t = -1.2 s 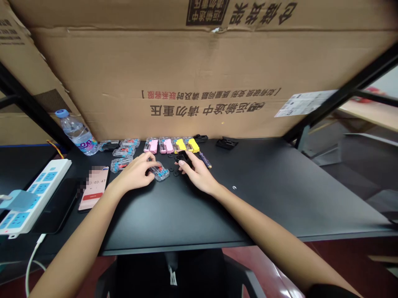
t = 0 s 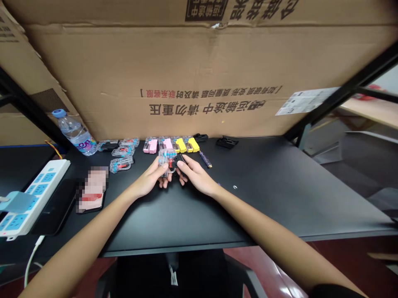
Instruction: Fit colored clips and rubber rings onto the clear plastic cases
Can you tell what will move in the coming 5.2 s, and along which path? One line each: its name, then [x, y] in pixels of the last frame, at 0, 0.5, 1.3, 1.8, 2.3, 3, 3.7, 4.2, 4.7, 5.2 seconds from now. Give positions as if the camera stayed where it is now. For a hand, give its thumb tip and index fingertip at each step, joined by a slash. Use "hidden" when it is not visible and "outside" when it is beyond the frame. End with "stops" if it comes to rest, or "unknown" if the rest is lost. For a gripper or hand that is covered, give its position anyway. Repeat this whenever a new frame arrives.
black plastic clip: [178, 161] [176, 167] [176, 169] [176, 165] [177, 163] [176, 167] stops
left hand: [170, 163]/[170, 166] [171, 169]/[171, 171] [171, 163]/[165, 175] [166, 156]/[165, 173] [167, 158]/[165, 156] [174, 167]/[171, 164] [175, 171]/[171, 165] [172, 166]/[173, 163] [173, 166]/[173, 161] [174, 168]/[175, 163]
right hand: [177, 162]/[175, 166] [174, 166]/[175, 172] [175, 168]/[176, 176] [176, 164]/[167, 164] [176, 163]/[171, 160] [175, 165]/[172, 170] [175, 165]/[173, 171] stops

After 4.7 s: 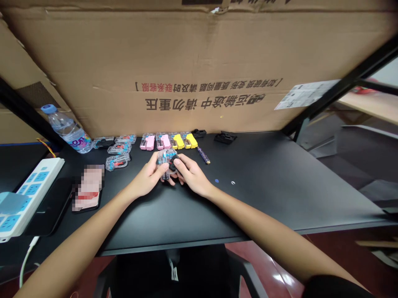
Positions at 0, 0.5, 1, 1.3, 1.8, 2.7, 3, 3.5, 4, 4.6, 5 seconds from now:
clear plastic case with blue and red parts: [165, 160] [165, 162] [164, 157] [162, 151] [164, 151] [165, 150] [163, 150] [182, 138] stops
black plastic clip: [173, 163] [172, 166] [173, 158] [171, 154] [172, 157] [173, 156] [172, 156] [189, 140] [185, 138] stops
left hand: [170, 162]/[170, 157] [171, 165]/[173, 159] [167, 159]/[166, 158] [169, 164]/[164, 162] [168, 164]/[163, 162] [169, 165]/[164, 169] [169, 164]/[164, 169] [166, 163]/[168, 161] [167, 167]/[170, 171] [168, 173]/[173, 176] [167, 172]/[171, 174]
right hand: [173, 159]/[172, 166] [173, 160]/[173, 168] [177, 154]/[173, 156] [175, 155]/[173, 154] [174, 158]/[175, 163] [171, 165]/[170, 164] [170, 167]/[165, 160] [188, 140]/[190, 137] [188, 138]/[188, 137] [188, 141]/[184, 133] [203, 139]/[198, 133]

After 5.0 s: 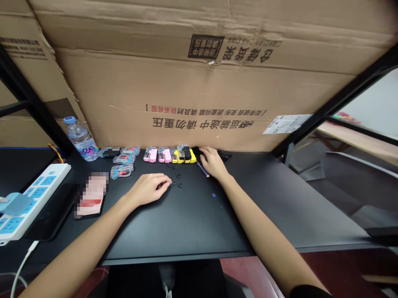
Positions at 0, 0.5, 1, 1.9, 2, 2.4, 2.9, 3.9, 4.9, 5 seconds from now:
clear plastic case with blue and red parts: [122, 171] [117, 172] [124, 170] [146, 164] stops
black plastic clip: [198, 151] [200, 154] [203, 158] [159, 166] [158, 169] [161, 178] [167, 179] [160, 170] [170, 174] [171, 175]
left hand: [168, 183]/[172, 186] [147, 167]/[148, 165] [153, 174]/[150, 178] [164, 168]/[162, 165] [164, 167]/[161, 166] [166, 172]/[164, 173] [169, 175]/[167, 174] [163, 169]/[163, 165] [169, 178]/[168, 172] [169, 180]/[170, 174]
right hand: [202, 155]/[197, 149] [203, 158]/[201, 151] [204, 160]/[202, 154] [181, 171]/[176, 170] [180, 176]/[176, 174] [176, 174]/[173, 175] [169, 177]/[173, 177] [178, 186]/[179, 182] [176, 172]/[173, 172] [176, 172]/[173, 172]

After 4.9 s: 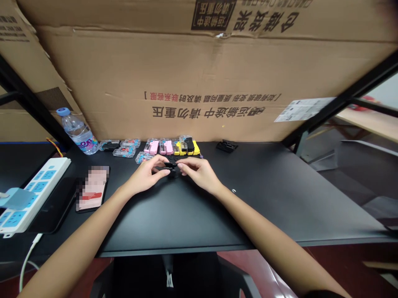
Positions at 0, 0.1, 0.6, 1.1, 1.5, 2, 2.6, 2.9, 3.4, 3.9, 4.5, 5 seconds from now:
clear plastic case with blue and red parts: [143, 157] [143, 157] [143, 157] [143, 157] [143, 157] [145, 159] [151, 162] [153, 168] [158, 161] [163, 154] [170, 161] [168, 161]
black plastic clip: [170, 167] [171, 169] [172, 169] [172, 168] [174, 170] [174, 172] [177, 170] [181, 170] [183, 176] [182, 168] [181, 175] [183, 171]
left hand: [170, 171]/[169, 165] [170, 173]/[171, 167] [170, 173]/[170, 166] [170, 173]/[169, 165] [172, 174]/[169, 167] [157, 156]/[158, 154] [153, 164]/[152, 164] [156, 161]/[150, 157] [162, 166]/[157, 166] [168, 161]/[166, 156] [170, 171]/[171, 165] [169, 171]/[169, 164]
right hand: [178, 165]/[175, 165] [177, 165]/[175, 165] [177, 170]/[172, 168] [176, 172]/[172, 167] [176, 169]/[173, 169] [177, 166]/[176, 168] [178, 161]/[179, 168] [178, 160]/[174, 164] [176, 167]/[175, 169] [173, 173]/[173, 166] [171, 179]/[170, 172] [173, 176]/[173, 170]

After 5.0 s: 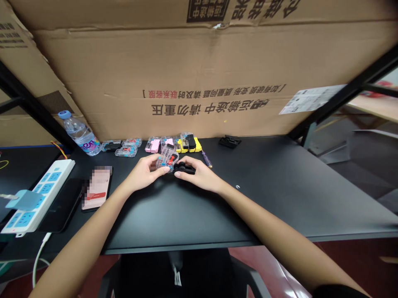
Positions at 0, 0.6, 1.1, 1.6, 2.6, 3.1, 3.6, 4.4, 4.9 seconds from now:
clear plastic case with blue and red parts: [167, 159] [170, 160] [171, 164] [172, 167] [169, 158] [169, 158] stops
left hand: [170, 168]/[171, 162] [172, 171]/[172, 165] [173, 173]/[173, 168] [173, 175]/[173, 171] [171, 168]/[172, 162] [172, 169]/[171, 162] [175, 173]/[175, 164] [176, 177]/[175, 166] [174, 167]/[174, 166]
right hand: [174, 174]/[175, 168] [173, 178]/[172, 170] [174, 180]/[172, 171] [174, 182]/[173, 173] [174, 175]/[173, 168] [175, 169]/[174, 170] stops

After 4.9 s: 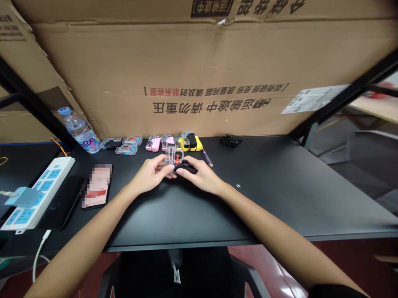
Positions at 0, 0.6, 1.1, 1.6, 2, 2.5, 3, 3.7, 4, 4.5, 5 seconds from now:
clear plastic case with blue and red parts: [173, 158] [173, 159] [175, 159] [169, 153] [169, 156] [170, 161] [169, 151] [171, 151] [169, 154] [169, 143] [171, 143]
black plastic clip: [186, 168] [186, 168] [186, 168] [184, 162] [182, 159] [183, 163] [179, 156] [178, 158] [177, 160] [182, 149] [183, 150]
left hand: [175, 166]/[175, 164] [176, 168]/[175, 165] [176, 169]/[176, 166] [172, 163]/[172, 156] [172, 163]/[169, 152] [166, 153]/[169, 150] [172, 162]/[168, 164] [172, 162]/[166, 167] [174, 167]/[170, 170] [166, 154]/[163, 160] [171, 160]/[165, 166]
right hand: [176, 170]/[175, 167] [176, 171]/[174, 168] [176, 171]/[173, 166] [180, 167]/[181, 161] [184, 156]/[184, 160] [182, 169]/[177, 156] [183, 158]/[181, 162] [179, 159]/[186, 168] [177, 164]/[183, 170] [185, 155]/[186, 165] [185, 157]/[191, 169]

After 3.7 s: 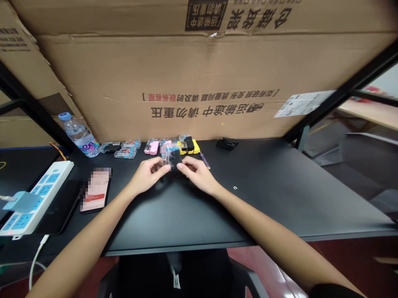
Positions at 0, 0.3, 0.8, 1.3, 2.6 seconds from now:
black plastic clip: [176, 161] [175, 163] [179, 152] [180, 153] [174, 159]
left hand: [170, 165]/[164, 170] [172, 170]/[168, 173] [164, 157]/[161, 163] [169, 163]/[163, 168] [173, 172]/[170, 178]

